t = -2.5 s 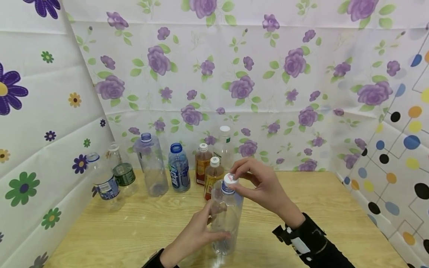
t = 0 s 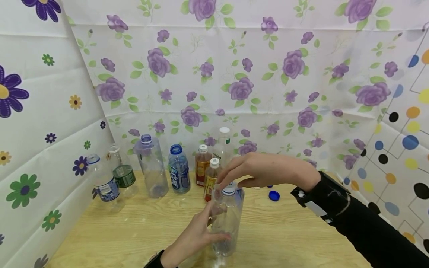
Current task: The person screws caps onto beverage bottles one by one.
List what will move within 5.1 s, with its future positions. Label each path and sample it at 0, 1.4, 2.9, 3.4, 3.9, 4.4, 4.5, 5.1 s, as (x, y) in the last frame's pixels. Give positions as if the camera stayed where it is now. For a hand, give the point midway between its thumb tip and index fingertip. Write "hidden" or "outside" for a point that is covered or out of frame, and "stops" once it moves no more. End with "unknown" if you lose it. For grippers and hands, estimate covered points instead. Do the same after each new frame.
large clear bluish bottle: (227, 219) (226, 219) (227, 219) (217, 211) (189, 186) (192, 183) (192, 183) (194, 180)
white bottle cap: (229, 187) (228, 187) (229, 187) (220, 178) (184, 155) (189, 152) stops
left hand: (225, 214) (224, 213) (224, 213) (216, 206) (188, 182) (191, 182) (191, 182) (174, 169)
right hand: (226, 187) (225, 189) (224, 188) (231, 178) (244, 201) (245, 211) stops

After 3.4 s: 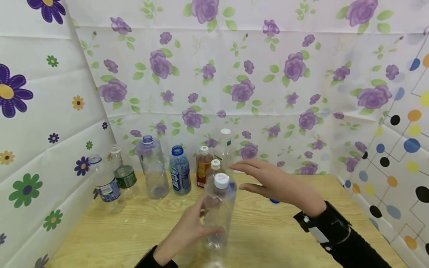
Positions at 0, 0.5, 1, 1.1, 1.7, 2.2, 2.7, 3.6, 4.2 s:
large clear bluish bottle: (219, 212) (191, 186) (194, 184) (194, 183) (198, 178) stops
white bottle cap: (221, 179) (185, 156) (190, 153) stops
clear water bottle with blue label: (107, 185) (107, 185) (107, 185) (107, 185) (107, 185) (107, 185) (106, 184) (124, 175) (198, 204)
left hand: (217, 207) (189, 183) (192, 183) (192, 183) (175, 170) (91, 164) (103, 171) (126, 162) (199, 193)
right hand: (232, 179) (245, 202) (245, 213) (245, 213) (246, 216) (246, 218) stops

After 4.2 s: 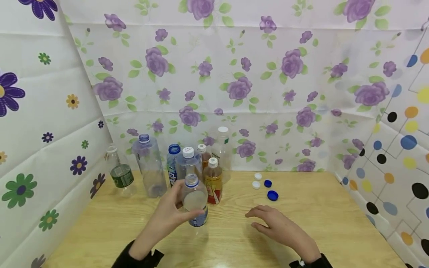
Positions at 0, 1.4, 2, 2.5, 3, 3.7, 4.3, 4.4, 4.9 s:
clear water bottle with blue label: (195, 203) (208, 207) stops
small blue bottle cap: (267, 183) (266, 182) (265, 182) (255, 176) (240, 167) (212, 178) (208, 180) stops
left hand: (196, 191) (210, 195) stops
right hand: (245, 218) (261, 179) (263, 183) (258, 176) (235, 167) (208, 180) (204, 185) (204, 184) (207, 182)

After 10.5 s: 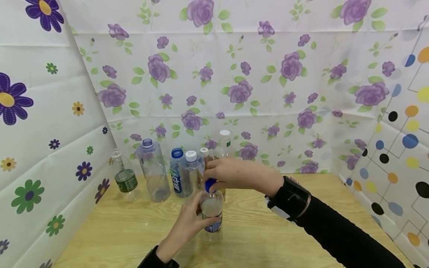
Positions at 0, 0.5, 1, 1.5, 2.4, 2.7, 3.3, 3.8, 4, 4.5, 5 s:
clear water bottle with blue label: (212, 211) (212, 210) (212, 211) (212, 211) (212, 210) (212, 211) (210, 212) (178, 201) (168, 195) (170, 189) (170, 190)
small blue bottle cap: (210, 184) (211, 186) (210, 185) (210, 184) (211, 187) (210, 187) (209, 187) (173, 172) (162, 166) stops
left hand: (213, 200) (212, 199) (213, 199) (213, 199) (213, 199) (213, 200) (212, 200) (182, 191) (171, 186) (171, 181) (167, 178)
right hand: (206, 188) (207, 188) (206, 188) (207, 188) (207, 188) (207, 188) (208, 189) (229, 212) (232, 217) (241, 213) (242, 215)

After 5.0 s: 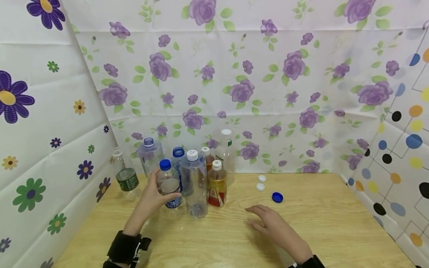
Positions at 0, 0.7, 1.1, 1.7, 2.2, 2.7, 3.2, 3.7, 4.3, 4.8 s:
clear bottle with green label: (126, 176) (126, 176) (125, 176) (125, 176) (122, 173) (112, 164) (139, 182) (203, 203) (222, 212) (223, 213)
left hand: (168, 177) (121, 164) (118, 172) (123, 174) (123, 171) (115, 162) (142, 177) (205, 202) (225, 209) (225, 209)

